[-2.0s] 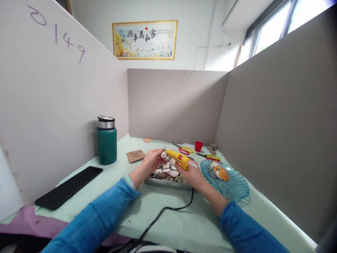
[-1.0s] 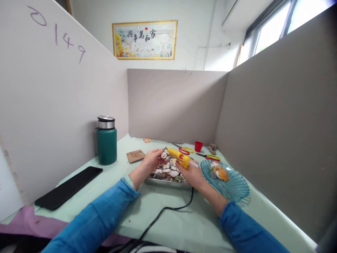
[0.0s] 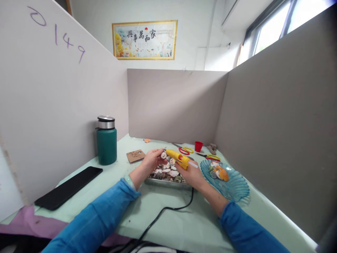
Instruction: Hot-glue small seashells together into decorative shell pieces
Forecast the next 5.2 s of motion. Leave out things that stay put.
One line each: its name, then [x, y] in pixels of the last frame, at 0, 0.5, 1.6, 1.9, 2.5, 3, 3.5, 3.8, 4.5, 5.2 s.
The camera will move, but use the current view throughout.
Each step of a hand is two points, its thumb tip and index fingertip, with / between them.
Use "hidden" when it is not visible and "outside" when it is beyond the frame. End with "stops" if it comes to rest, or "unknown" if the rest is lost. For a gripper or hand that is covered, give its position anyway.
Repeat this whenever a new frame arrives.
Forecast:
yellow hot glue gun: [180, 160] [184, 154] [184, 152] [185, 152] [182, 154] [180, 156] [179, 157] [186, 153] [176, 170] [174, 172]
small white seashell piece: [164, 155] [164, 156] [173, 159] [173, 160] [174, 160] [174, 160] [173, 160] [172, 160] [168, 156] [174, 160]
left hand: [165, 149]/[165, 153] [166, 150]/[166, 155] [174, 159]/[171, 164] [172, 161]/[172, 162] [173, 163]/[173, 161] [173, 164]/[173, 162] [173, 163]/[173, 162] [172, 160]/[171, 160] [168, 155]/[167, 153] [173, 162]/[173, 159]
right hand: [178, 163]/[178, 164] [180, 159]/[180, 161] [177, 160]/[177, 158] [178, 159]/[179, 156] [178, 160]/[179, 157] [179, 161]/[178, 157] [178, 160]/[177, 157] [181, 157]/[182, 155] [175, 170]/[179, 169] [177, 160]/[177, 161]

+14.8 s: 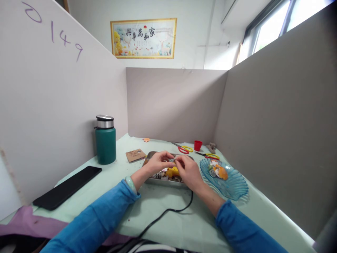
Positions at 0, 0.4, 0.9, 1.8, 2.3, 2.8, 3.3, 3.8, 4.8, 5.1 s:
left hand: [175, 165]/[173, 160] [173, 159]/[173, 156] [174, 159]/[174, 158] [173, 160]/[174, 159] [174, 160]/[174, 160] [173, 160]/[173, 159] [174, 160]/[173, 159] [173, 160]/[172, 160] [176, 164]/[174, 159] [176, 165]/[174, 159]

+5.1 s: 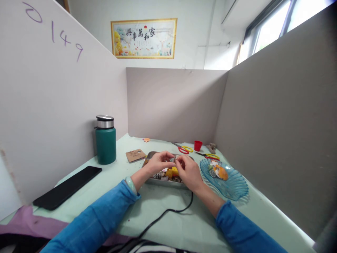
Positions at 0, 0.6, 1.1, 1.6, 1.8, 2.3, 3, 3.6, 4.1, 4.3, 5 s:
left hand: [176, 165]/[174, 159] [176, 166]/[174, 160] [176, 165]/[174, 159] [176, 165]/[174, 159] [175, 165]/[174, 159] [175, 166]/[173, 160] [173, 160]/[174, 156] stops

